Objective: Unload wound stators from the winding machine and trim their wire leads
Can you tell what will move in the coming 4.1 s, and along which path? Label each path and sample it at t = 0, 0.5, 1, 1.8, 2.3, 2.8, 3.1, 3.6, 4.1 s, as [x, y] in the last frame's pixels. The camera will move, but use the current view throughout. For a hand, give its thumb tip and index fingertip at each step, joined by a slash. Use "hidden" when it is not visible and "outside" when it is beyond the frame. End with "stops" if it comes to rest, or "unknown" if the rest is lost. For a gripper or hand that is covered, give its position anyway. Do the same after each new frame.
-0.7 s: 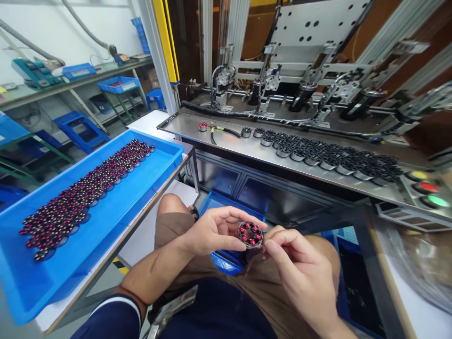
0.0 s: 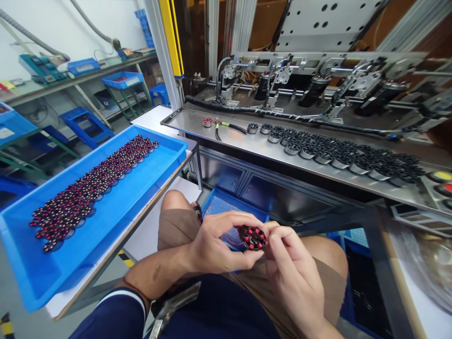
red-wound stator: [254, 237] [253, 240] [250, 233] [251, 235] [250, 239] [252, 239] [260, 251] [265, 245] [264, 242]
left hand: [263, 249]/[264, 224] [261, 250]/[264, 226] [261, 248]/[263, 218] [257, 246]/[266, 220] [257, 259]/[265, 225] [262, 260]/[267, 224] [272, 278]/[274, 241] [281, 277]/[274, 229] [278, 273]/[267, 221]
right hand: [270, 230]/[263, 241] [264, 232]/[265, 240] [271, 235]/[266, 234] [273, 241]/[269, 249] [269, 246]/[267, 252] [268, 255]/[273, 253] [270, 271]/[266, 256] [279, 253]/[277, 254] [277, 246]/[274, 250]

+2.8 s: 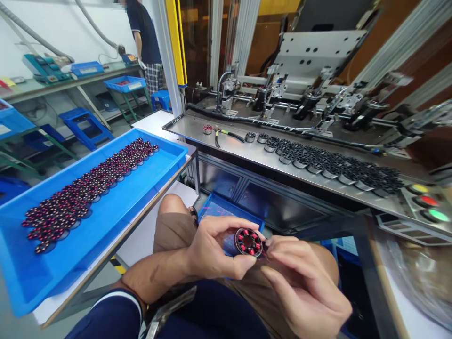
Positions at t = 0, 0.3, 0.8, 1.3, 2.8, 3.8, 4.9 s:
red-wound stator: [249, 242] [256, 253] [261, 248] [259, 245] [264, 240] [259, 245] [265, 248]
left hand: [257, 262]/[262, 228] [266, 278]/[269, 244] [274, 277]/[268, 233] [272, 274]/[262, 225] [260, 255]/[261, 235] [265, 267]/[265, 232] [263, 252]/[267, 252]
right hand: [263, 258]/[268, 255] [264, 271]/[261, 256] [273, 255]/[271, 255] [271, 249]/[268, 252] [282, 245]/[275, 253] [265, 235]/[262, 245] [280, 257]/[278, 255]

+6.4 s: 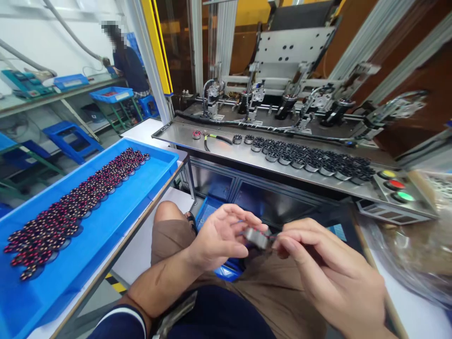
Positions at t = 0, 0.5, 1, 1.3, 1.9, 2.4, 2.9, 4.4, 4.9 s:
red-wound stator: [256, 237] [253, 238] [260, 238] [259, 243] [249, 224] [258, 239] [256, 241] [235, 242] [189, 212]
left hand: [249, 251]/[248, 213] [252, 257]/[248, 217] [252, 250]/[259, 228] [259, 262]/[259, 231] [248, 241]/[246, 218] [256, 261]/[251, 210] [261, 260]/[259, 228] [240, 248]/[251, 235] [195, 223]/[194, 204]
right hand: [280, 233]/[275, 247] [282, 228]/[278, 249] [293, 234]/[286, 255] [287, 235]/[281, 253] [258, 239]/[249, 255] [259, 247]/[258, 228] [263, 254]/[266, 241] [257, 256]/[257, 247] [217, 175]/[220, 176]

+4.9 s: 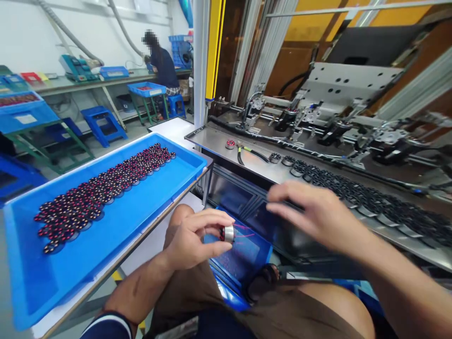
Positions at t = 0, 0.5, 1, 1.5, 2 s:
red-wound stator: [227, 234] [215, 214] [223, 225] [274, 255] [278, 261]
green and black wire cutters: [245, 152] [243, 149] [256, 196] [288, 305] [285, 305]
left hand: [232, 248]/[234, 226] [220, 226]/[217, 205] [229, 240]/[224, 215] [286, 275]/[276, 243] [290, 281]/[282, 248]
right hand: [264, 198]/[265, 199] [236, 156]/[246, 152] unknown

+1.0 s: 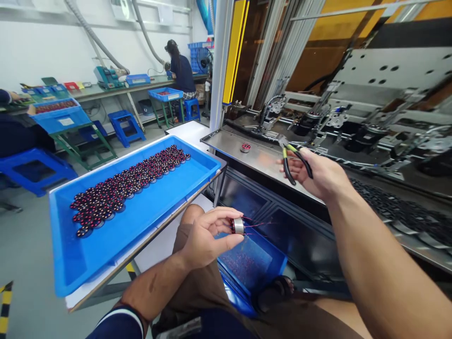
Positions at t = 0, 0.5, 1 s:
red-wound stator: [237, 226] [291, 262] [295, 269]
green and black wire cutters: [272, 201] [305, 319] [303, 318]
left hand: [244, 241]/[239, 217] [304, 283]/[294, 250] [308, 290]/[299, 256]

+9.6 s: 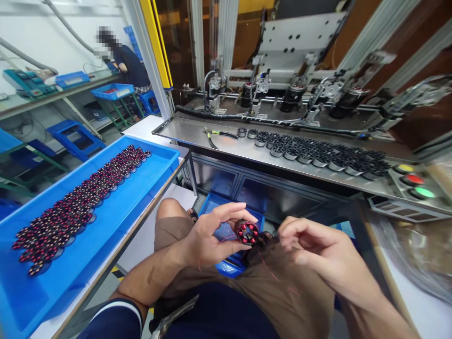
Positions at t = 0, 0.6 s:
left hand: [251, 251]/[246, 204] [250, 253]/[253, 219]
right hand: [282, 256]/[282, 248] [268, 234]/[268, 250]

